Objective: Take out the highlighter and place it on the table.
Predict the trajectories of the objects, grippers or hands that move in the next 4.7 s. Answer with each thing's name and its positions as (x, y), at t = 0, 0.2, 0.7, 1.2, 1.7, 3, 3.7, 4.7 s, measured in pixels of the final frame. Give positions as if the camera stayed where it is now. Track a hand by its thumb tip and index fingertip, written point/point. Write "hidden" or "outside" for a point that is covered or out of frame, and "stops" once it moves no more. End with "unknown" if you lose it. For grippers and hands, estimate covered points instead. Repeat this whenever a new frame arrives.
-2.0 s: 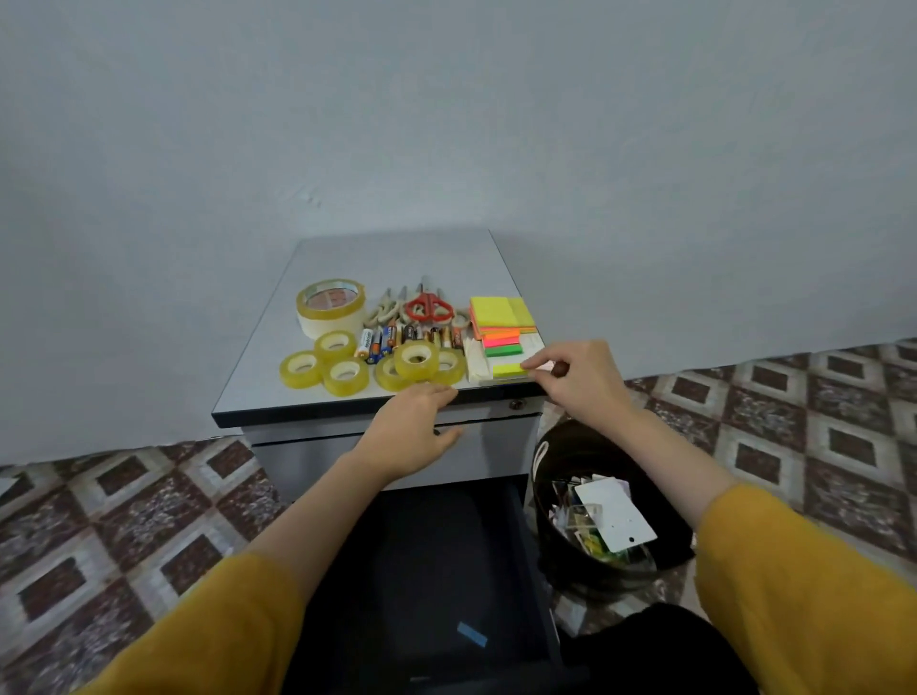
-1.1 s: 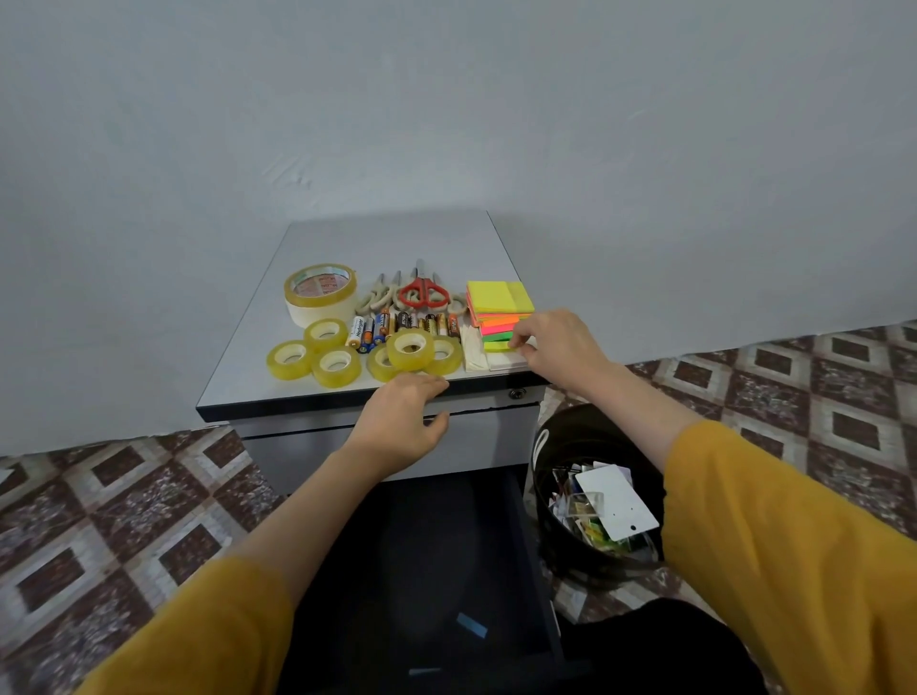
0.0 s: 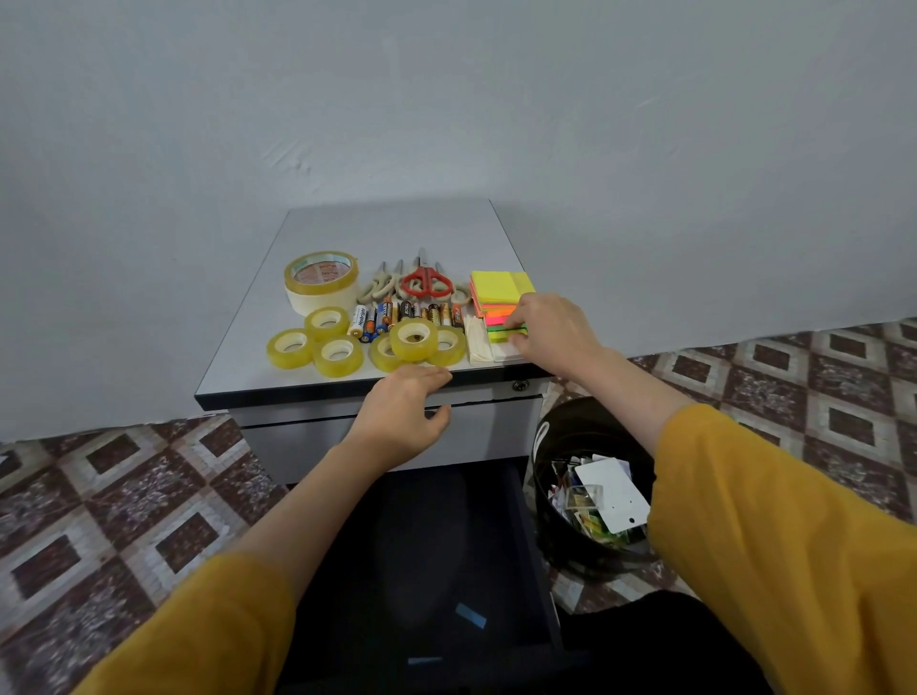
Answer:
left hand: (451, 398)/(451, 361) (451, 398)/(451, 363) (451, 398)/(451, 363) (450, 400)/(450, 365) (409, 490)/(412, 488) (414, 645)/(425, 637) (404, 621)/(425, 625) (405, 627)/(403, 615)
right hand: (514, 326)/(501, 318) (515, 324)/(506, 326) (512, 323)/(501, 322) (519, 320)/(510, 326) (484, 455)/(475, 458) (440, 564)/(437, 571) stops

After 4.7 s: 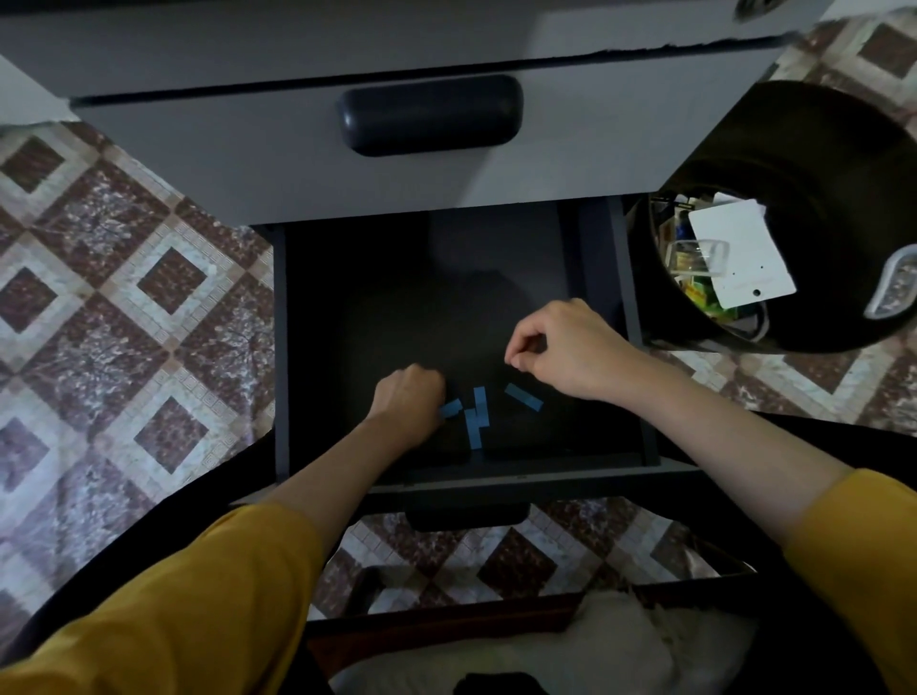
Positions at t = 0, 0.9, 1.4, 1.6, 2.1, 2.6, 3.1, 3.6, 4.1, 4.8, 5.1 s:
blue sticky flag strips: (523, 397) (513, 388) (511, 397) (494, 364) (483, 323) (503, 308) (513, 315) (508, 314) (504, 314) (496, 306) (476, 309)
left hand: (442, 406)/(439, 391) (443, 369)/(442, 354) (462, 343)/(465, 331) (462, 336)/(464, 330) (479, 325)/(473, 319) (494, 322)/(496, 307) (474, 427)/(501, 392) (482, 416)/(500, 392) (479, 418)/(496, 399) (465, 415)/(465, 406) (422, 384)/(433, 372)
right hand: (506, 352)/(500, 359) (517, 389)/(522, 394) (519, 395)/(513, 389) (493, 346)/(484, 341) (490, 312)/(479, 309) (504, 310)/(501, 295) (512, 314)/(510, 300) (508, 314)/(504, 300) (503, 314)/(498, 299) (495, 310)/(492, 293) (492, 322)/(474, 296)

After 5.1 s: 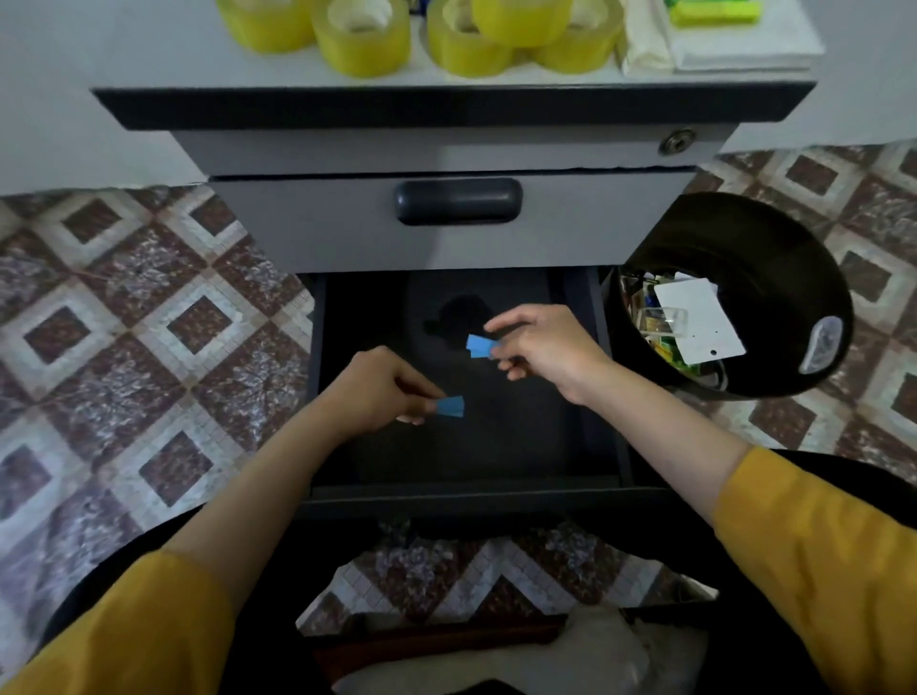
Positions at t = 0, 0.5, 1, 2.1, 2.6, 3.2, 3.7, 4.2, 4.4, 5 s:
left hand: (435, 404)/(444, 396) (457, 344)/(456, 334) (467, 345)/(462, 337) (468, 356)/(471, 332) (472, 348)/(474, 327) (472, 358)/(478, 332) (465, 357)/(472, 335) (466, 366)/(473, 342) stops
right hand: (494, 355)/(481, 334) (485, 344)/(473, 336) (477, 341)/(466, 336) (472, 356)/(471, 330) (506, 362)/(490, 346) (487, 352)/(477, 343) (490, 353)/(477, 345) stops

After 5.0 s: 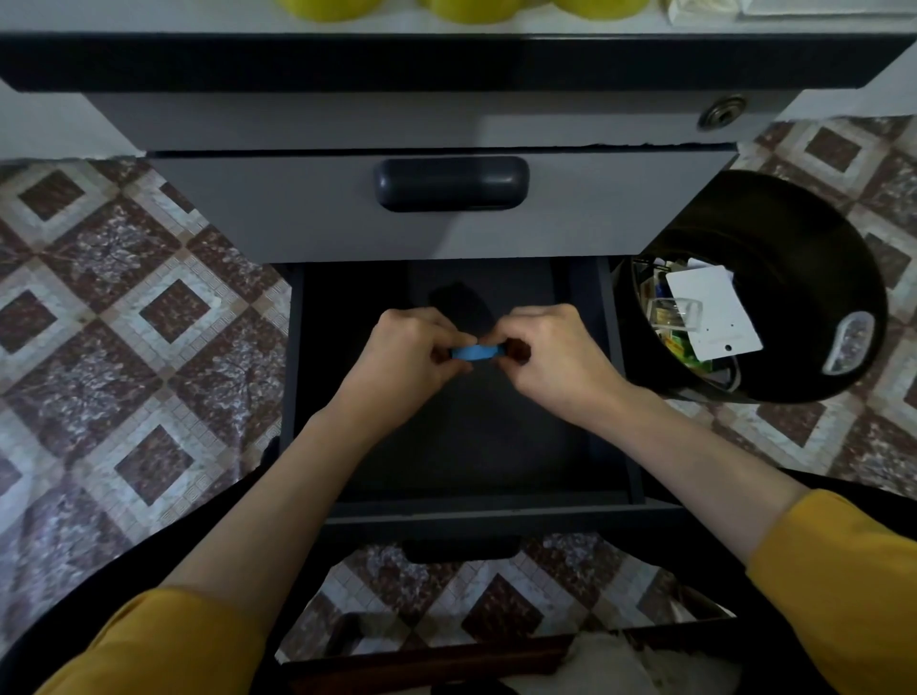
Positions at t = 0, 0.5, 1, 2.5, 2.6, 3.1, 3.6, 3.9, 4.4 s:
blue sticky flag strips: (476, 351) (467, 360) (483, 344) outside stops
left hand: (466, 370)/(470, 336) (452, 373)/(464, 352) (471, 349)/(481, 328) (562, 100)/outside (564, 100)/outside (571, 100)/outside (566, 95)/(519, 7) (565, 97)/(517, 6) (556, 101)/(515, 5)
right hand: (495, 355)/(481, 342) (488, 362)/(480, 357) (518, 351)/(501, 337) outside outside outside outside outside outside

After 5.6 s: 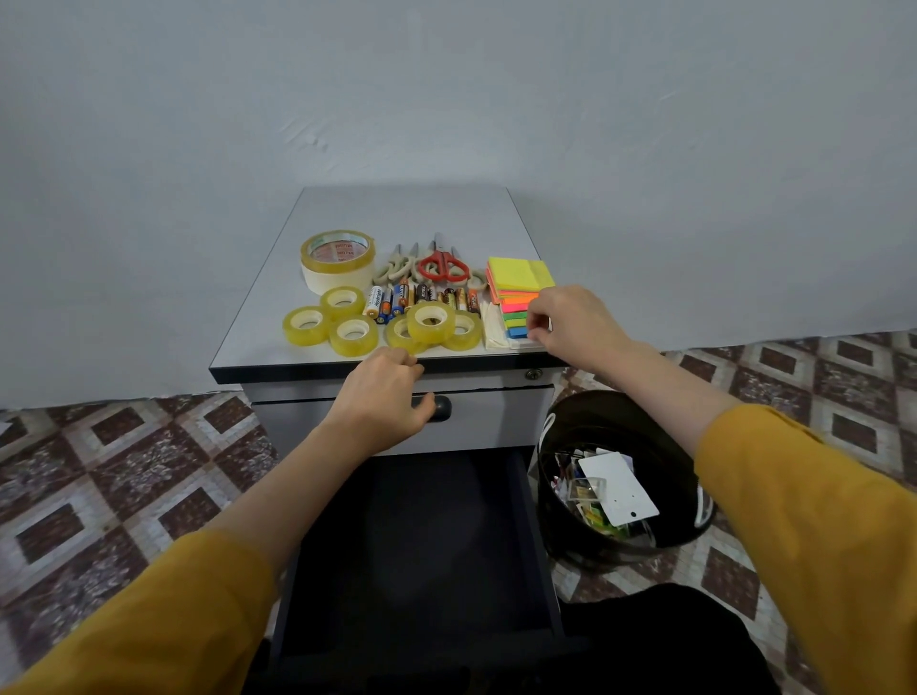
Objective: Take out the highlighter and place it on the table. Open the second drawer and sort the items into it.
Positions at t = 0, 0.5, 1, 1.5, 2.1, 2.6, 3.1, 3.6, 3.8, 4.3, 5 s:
gray drawer with black interior: (420, 553) (420, 553) (420, 553) (421, 560) (420, 524) (420, 481) (417, 472) (416, 472) (418, 473) (417, 467) (410, 464)
left hand: (439, 383)/(426, 351) (416, 375)/(420, 377) (406, 637)/(399, 653) (388, 676)/outside (389, 596)/(370, 636) (387, 485)/(378, 507) (384, 466)/(385, 487) (379, 416)/(390, 420) (379, 415)/(392, 419) (379, 414)/(394, 420) (381, 391)/(394, 423)
right hand: (536, 321)/(534, 328) (513, 351)/(510, 354) (489, 576)/(488, 604) (452, 677)/outside (441, 602)/(463, 630) (434, 489)/(448, 514) (434, 470)/(444, 494) (435, 470)/(450, 488) (436, 470)/(451, 487) (439, 458)/(449, 487) (430, 391)/(424, 420)

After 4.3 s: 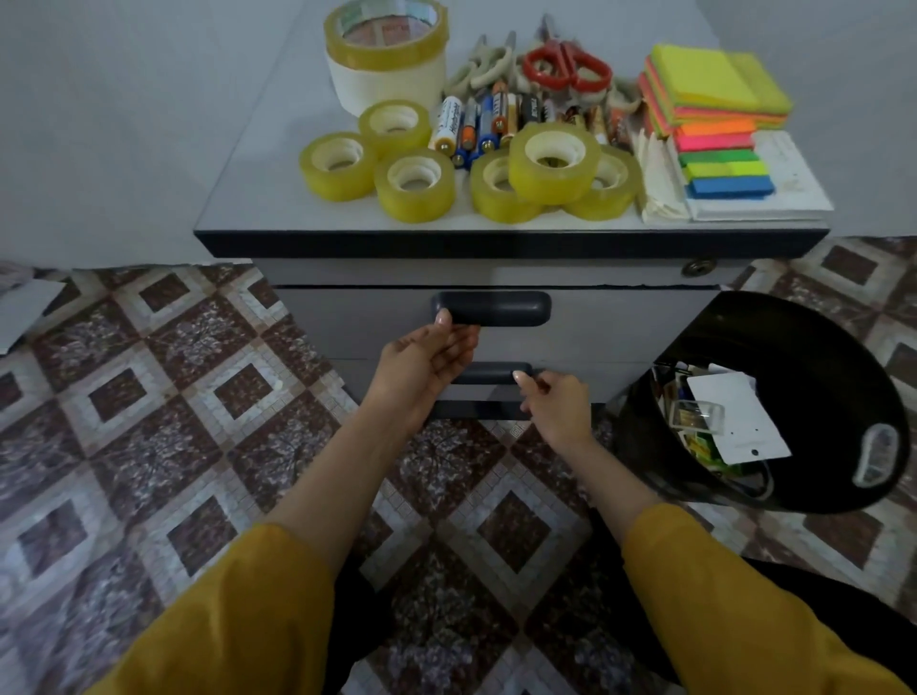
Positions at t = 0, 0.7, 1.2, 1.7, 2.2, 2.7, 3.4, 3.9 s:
gray drawer with cardboard dividers: (493, 322) (487, 323) (491, 362) (493, 440) (492, 411) (506, 457) (521, 529) (527, 562)
left hand: (447, 312)/(469, 323) (451, 280)/(468, 327) (451, 346)/(467, 391) (443, 457)/(453, 555) (443, 468)/(390, 439) (430, 566)/(395, 512) (424, 675)/(413, 597) outside/(418, 653)
right hand: (517, 369)/(527, 403) (523, 284)/(512, 326) (527, 350)/(515, 393) (505, 490)/(565, 574) (474, 491)/(514, 403) (507, 633)/(526, 506) outside/(547, 613) outside/(561, 672)

